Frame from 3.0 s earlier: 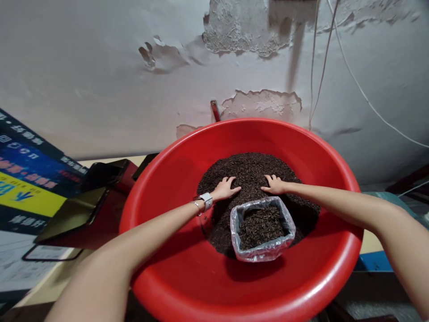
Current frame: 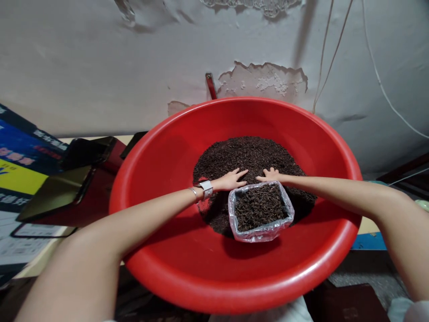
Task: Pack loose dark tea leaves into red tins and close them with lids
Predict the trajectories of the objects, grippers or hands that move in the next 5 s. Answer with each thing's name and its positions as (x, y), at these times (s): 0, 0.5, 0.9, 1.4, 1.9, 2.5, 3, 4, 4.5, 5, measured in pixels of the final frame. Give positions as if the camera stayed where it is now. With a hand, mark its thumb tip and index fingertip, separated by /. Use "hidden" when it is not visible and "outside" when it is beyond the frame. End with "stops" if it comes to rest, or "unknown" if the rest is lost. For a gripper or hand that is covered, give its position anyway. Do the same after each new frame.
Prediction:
clear plastic liner bag: (261, 211) (261, 211) (261, 211) (261, 211) (261, 211) (261, 211) (262, 205) (263, 200) (260, 195) (263, 196)
left hand: (246, 183)/(247, 170) (244, 183)/(246, 171) (236, 166)/(236, 161) (244, 154)/(244, 147) (260, 156)/(267, 152) (276, 188)/(286, 177) (240, 193)/(237, 189) (217, 200)/(216, 191) (222, 195)/(248, 183) (243, 221)/(235, 223)

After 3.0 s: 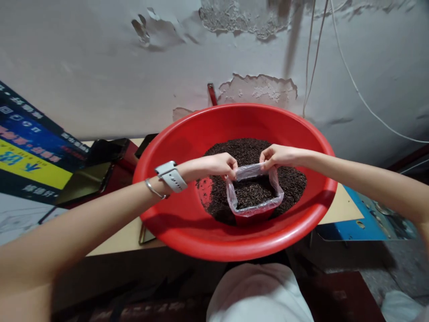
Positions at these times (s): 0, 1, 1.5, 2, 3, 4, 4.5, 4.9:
clear plastic liner bag: (254, 188) (254, 182) (253, 180) (254, 179) (254, 183) (251, 180) stops
left hand: (237, 180)/(235, 177) (218, 181)/(217, 175) (222, 178)/(243, 171) (238, 197)/(232, 200) (231, 204)/(228, 214) (236, 142)/(229, 157) (236, 144)/(230, 156) (232, 141)/(228, 152)
right hand: (262, 171)/(264, 168) (279, 175)/(280, 164) (263, 157)/(262, 159) (279, 181)/(279, 185) (287, 184)/(286, 192) unknown

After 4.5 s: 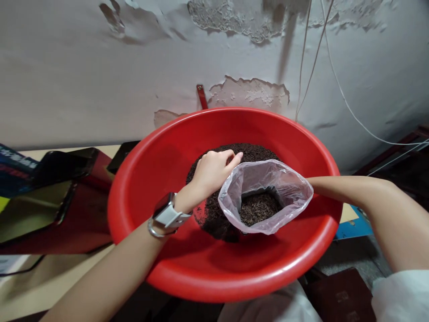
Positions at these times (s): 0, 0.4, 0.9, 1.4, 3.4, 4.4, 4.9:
clear plastic liner bag: (265, 196) (265, 196) (265, 196) (265, 196) (267, 209) (271, 207) (255, 209)
left hand: (242, 154)/(233, 168) (236, 151)/(230, 163) (232, 149)/(227, 159) (232, 149)/(226, 159) (268, 200)/(268, 199) (277, 212)/(271, 211) unknown

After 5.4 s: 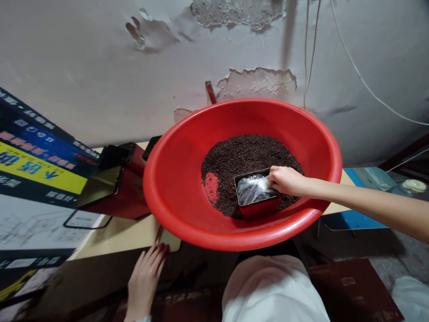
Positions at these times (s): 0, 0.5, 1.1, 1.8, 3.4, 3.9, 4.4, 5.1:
red tea tin: (258, 197) (258, 197) (258, 197) (258, 197) outside (373, 219) hidden hidden
black tin lid with gold emblem: (169, 239) (204, 186) (259, 181) (258, 189) outside (381, 207) hidden hidden
left hand: (164, 258)/(172, 245) (184, 173)/(183, 161) (257, 205)/(255, 158) (258, 212)/(255, 171) outside (341, 196)/(336, 183) (344, 193)/(338, 182) (232, 157)/(230, 160)
right hand: (275, 184)/(274, 189) (275, 153)/(270, 154) (258, 169)/(251, 169) (267, 208)/(252, 171) outside (367, 209)/(401, 218) unknown

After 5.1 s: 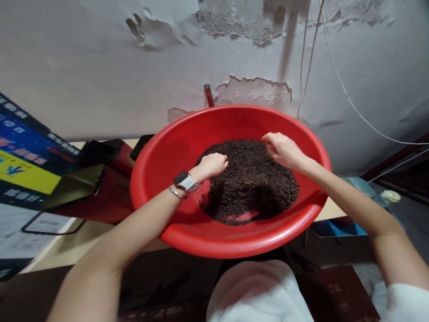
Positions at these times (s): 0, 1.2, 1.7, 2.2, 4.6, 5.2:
red tea tin: (84, 194) (87, 197) (64, 195) (204, 165) (246, 211) (246, 211)
black tin lid with gold emblem: hidden hidden hidden hidden (248, 151) (260, 138)
left hand: (227, 161)/(225, 165) (105, 197)/(93, 201) (90, 189)/(83, 193) (160, 193)/(163, 181) (230, 138)/(239, 151) (238, 148)/(237, 154)
right hand: (270, 147)/(264, 143) (253, 158)/(251, 159) (257, 156)/(253, 157) (258, 154)/(253, 154) (256, 136)/(262, 135) (261, 122)/(269, 124)

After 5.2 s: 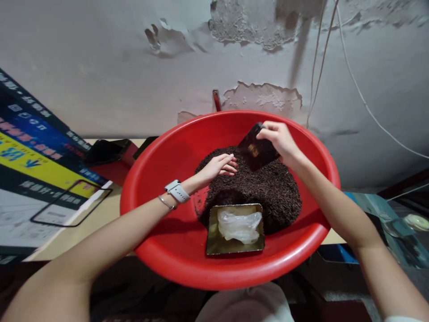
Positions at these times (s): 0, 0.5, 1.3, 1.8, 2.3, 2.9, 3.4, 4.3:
clear plastic liner bag: (239, 225) (239, 225) (232, 222) (219, 217) (233, 219) (236, 225) stops
black tin lid with gold emblem: (257, 148) (370, 232) (359, 227) (347, 222) hidden hidden hidden hidden
left hand: (236, 157)/(236, 163) (250, 181)/(249, 184) (237, 202)/(227, 210) (195, 205)/(187, 213) (210, 223)/(225, 204) (215, 255)/(239, 204) (211, 253)/(233, 197) (206, 244)/(209, 245)
right hand: (261, 130)/(269, 134) (345, 201)/(343, 200) (346, 203)/(343, 205) (241, 217)/(233, 213) (252, 215)/(252, 213) (262, 240)/(250, 205) (268, 238)/(252, 191) (271, 237)/(270, 239)

